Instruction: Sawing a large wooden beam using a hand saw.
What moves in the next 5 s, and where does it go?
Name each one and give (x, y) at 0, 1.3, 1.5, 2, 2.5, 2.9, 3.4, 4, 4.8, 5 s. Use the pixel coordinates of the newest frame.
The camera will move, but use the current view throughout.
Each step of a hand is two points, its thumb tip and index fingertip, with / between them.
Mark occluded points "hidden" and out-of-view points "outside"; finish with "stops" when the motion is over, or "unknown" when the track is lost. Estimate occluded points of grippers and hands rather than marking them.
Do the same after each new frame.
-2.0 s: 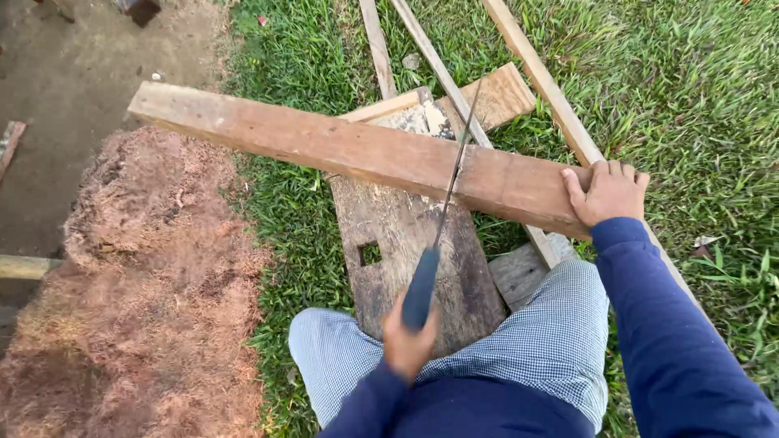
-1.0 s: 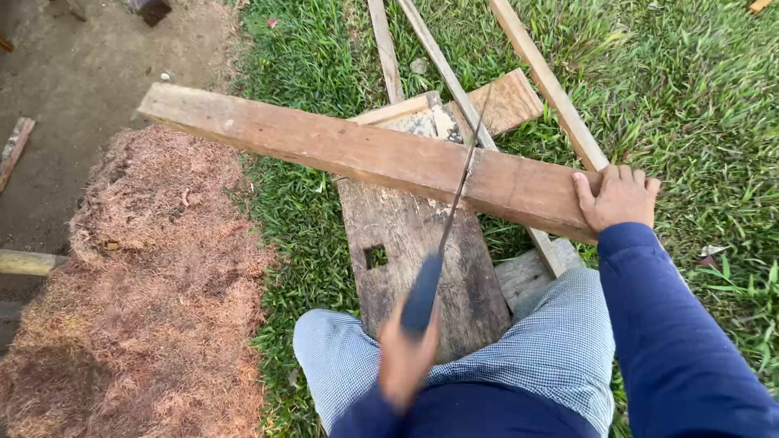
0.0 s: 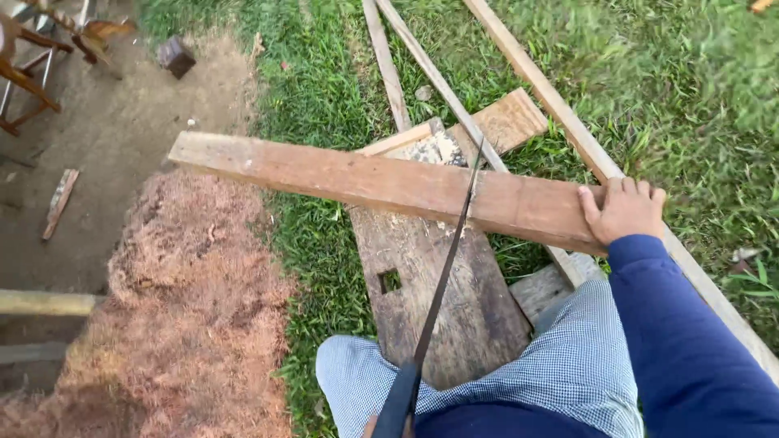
hand saw with dark blue handle: (437, 304) (469, 201) (471, 186) (468, 170) (459, 221) (455, 247) (466, 204) (462, 228) (446, 294) (444, 296)
left hand: (415, 393)/(386, 388) (469, 260)/(461, 257) (475, 230)/(463, 235) (470, 247)/(465, 261) (451, 325)/(446, 336) (451, 337)/(442, 337) (468, 283)/(464, 289) (460, 301)/(454, 305) (432, 399)/(424, 393) (430, 392)/(426, 388)

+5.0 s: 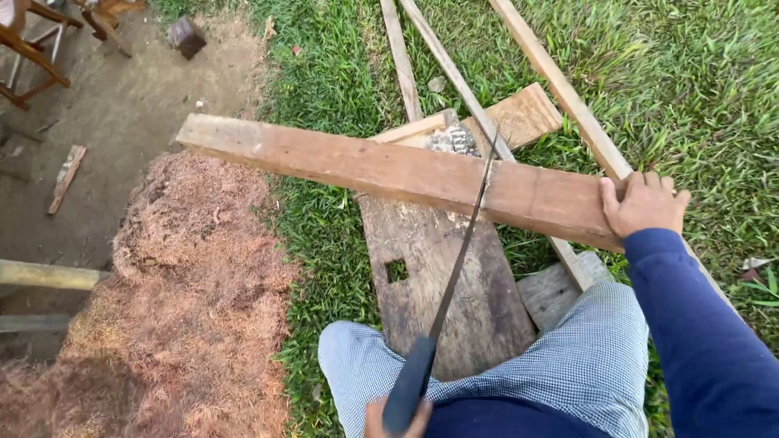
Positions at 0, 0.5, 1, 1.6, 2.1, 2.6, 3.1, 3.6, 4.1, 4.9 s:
hand saw with dark blue handle: (449, 292) (484, 189) (446, 303) (498, 131) (490, 200) (466, 241) (454, 276) (489, 180) (450, 286) (471, 236)
left hand: (430, 387)/(426, 383) (480, 275)/(472, 284) (419, 419)/(412, 416) (490, 211)/(484, 228) (482, 285)/(472, 289) (456, 346)/(448, 355) (436, 381)/(427, 379) (497, 236)/(487, 250) (433, 401)/(425, 402) (465, 317)/(455, 334)
right hand: (604, 180)/(633, 189) (602, 183)/(630, 192) (610, 183)/(636, 195) (607, 182)/(630, 189) (610, 179)/(636, 185) (605, 181)/(632, 190) (609, 186)/(633, 194) (614, 181)/(639, 189) (612, 178)/(634, 188) (588, 197)/(624, 180)

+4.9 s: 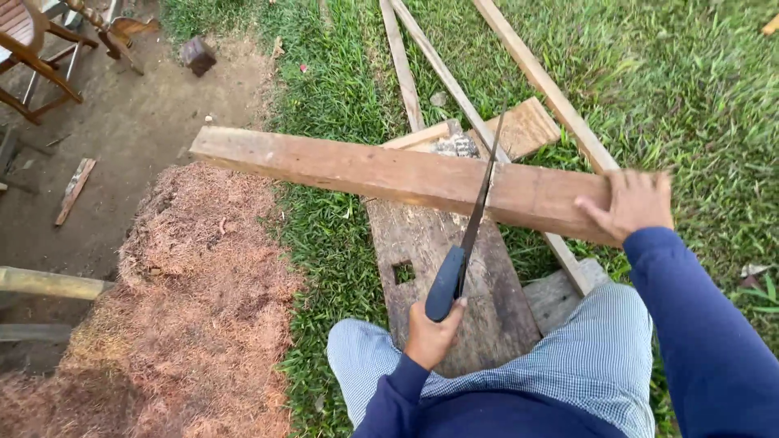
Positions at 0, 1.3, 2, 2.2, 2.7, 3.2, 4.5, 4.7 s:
hand saw with dark blue handle: (473, 225) (461, 262) (484, 203) (470, 244) (486, 183) (474, 232) (454, 282) (478, 233)
left hand: (468, 302)/(458, 319) (461, 351)/(451, 359) (486, 263)/(478, 273) (473, 324)/(465, 331) (495, 234)/(488, 242) (473, 312)/(466, 313) (442, 387)/(434, 384) (495, 322)/(482, 333)

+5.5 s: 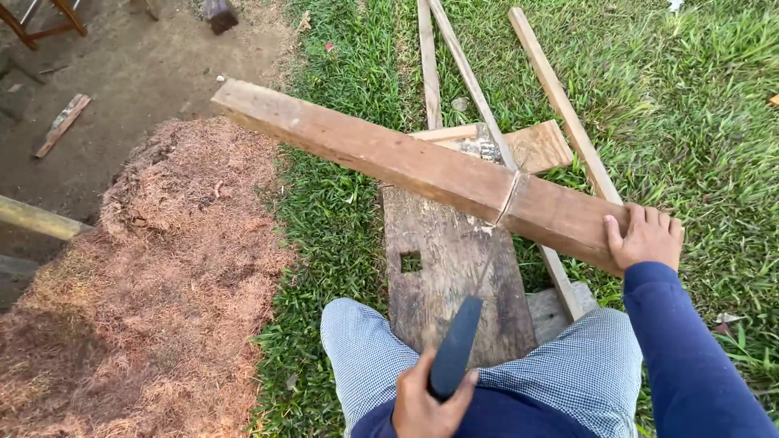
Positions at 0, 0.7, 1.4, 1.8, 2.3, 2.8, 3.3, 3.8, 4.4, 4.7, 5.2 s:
hand saw with dark blue handle: (481, 282) (466, 270) (474, 265) (467, 293) (555, 217) (501, 270) (507, 257) (538, 204) (562, 158) (515, 246) (556, 173)
left hand: (471, 374)/(450, 361) (449, 382)/(431, 377) (454, 376)/(441, 366) (453, 379)/(441, 354) (545, 285)/(518, 247) (472, 359)/(466, 354) (487, 334)/(467, 312) (527, 263)/(509, 254) (560, 193)/(539, 187) (494, 330)/(473, 300) (553, 208)/(532, 199)
right hand: (607, 218)/(631, 212) (613, 225)/(638, 219) (614, 223)/(639, 217) (615, 219)/(639, 210) (626, 218)/(652, 212) (626, 213)/(656, 217) (622, 206)/(652, 212) (623, 207)/(655, 213) (632, 202)/(663, 210) stops

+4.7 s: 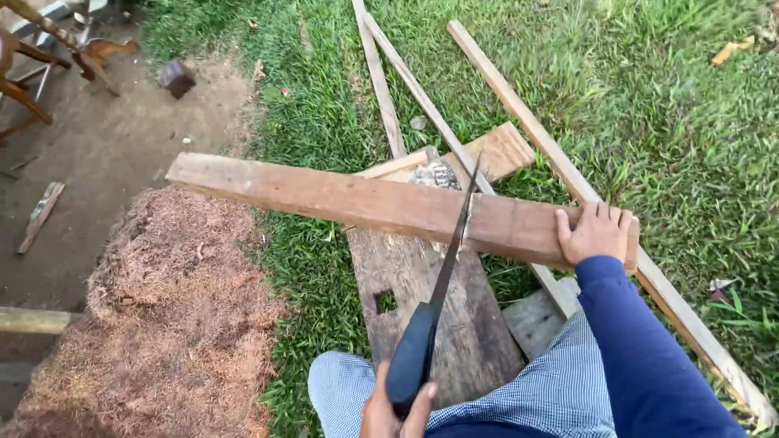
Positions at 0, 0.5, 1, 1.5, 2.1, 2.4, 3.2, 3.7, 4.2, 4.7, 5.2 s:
hand saw with dark blue handle: (441, 286) (465, 207) (455, 256) (463, 220) (475, 194) (455, 264) (449, 267) (466, 218) (472, 190) (455, 260) (462, 255)
left hand: (432, 379)/(411, 349) (469, 242)/(451, 234) (444, 329)/(424, 309) (462, 268)/(444, 264) (478, 235)/(458, 230) (446, 327)/(423, 307) (445, 337)/(422, 318) (468, 267)/(452, 263) (479, 222)/(461, 223) (448, 319)/(433, 305) (465, 329)/(441, 313)

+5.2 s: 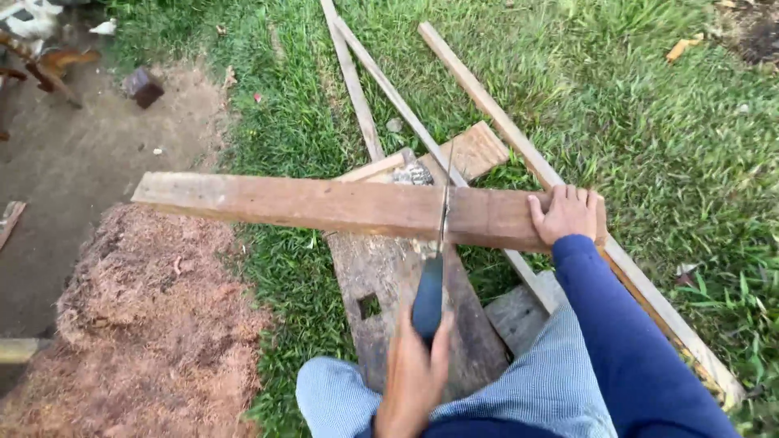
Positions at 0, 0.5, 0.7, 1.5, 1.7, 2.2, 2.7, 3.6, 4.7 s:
hand saw with dark blue handle: (438, 249) (445, 197) (441, 232) (441, 255) (439, 267) (444, 259) (444, 196) (440, 212) (430, 250)
left hand: (444, 321)/(420, 307) (452, 238)/(435, 232) (447, 301)/(427, 290) (444, 323)/(423, 311) (438, 332)/(417, 316) (455, 331)/(432, 318) (450, 240)/(432, 236) (441, 258)/(423, 249) (433, 318)/(417, 309)
right hand: (531, 200)/(559, 197) (535, 196)/(562, 192) (533, 197)/(562, 194) (534, 196)/(562, 192) (535, 196)/(561, 194) (534, 197)/(561, 194) (533, 199)/(561, 195) (536, 208)/(560, 207) (535, 212)/(557, 213)

